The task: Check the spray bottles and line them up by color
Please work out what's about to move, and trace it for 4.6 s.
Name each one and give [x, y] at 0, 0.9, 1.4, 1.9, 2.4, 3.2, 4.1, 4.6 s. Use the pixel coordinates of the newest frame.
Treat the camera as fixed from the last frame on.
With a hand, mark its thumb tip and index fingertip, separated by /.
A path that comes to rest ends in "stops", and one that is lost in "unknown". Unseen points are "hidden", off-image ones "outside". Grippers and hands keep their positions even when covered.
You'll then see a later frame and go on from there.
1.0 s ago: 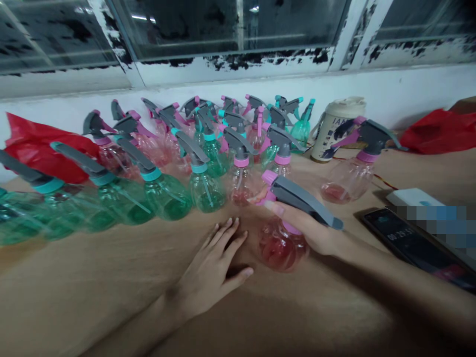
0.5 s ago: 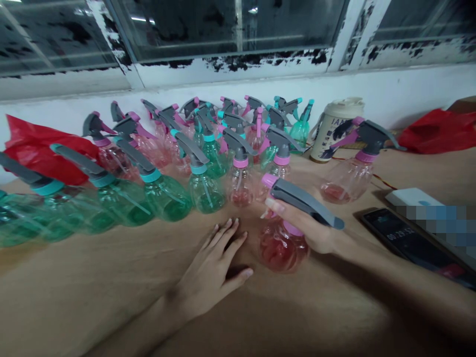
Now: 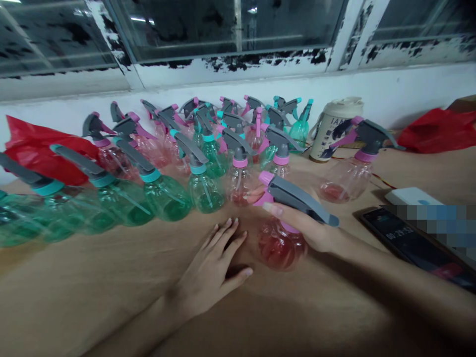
pink spray bottle with grey trigger: [283, 232] [284, 232] [285, 236] [296, 236] [329, 202] [316, 167] [326, 163] [326, 163]
pink spray bottle with grey trigger: [350, 172] [350, 172] [350, 172] [350, 172] [350, 172] [350, 172] [441, 143] [374, 257]
right hand: [265, 209]/[257, 204] [265, 210]/[255, 204] [263, 236]/[254, 188] [291, 243]/[296, 203] [323, 202]/[334, 182] [312, 166]/[326, 158] [388, 146]/[383, 148] [313, 230]/[318, 218]

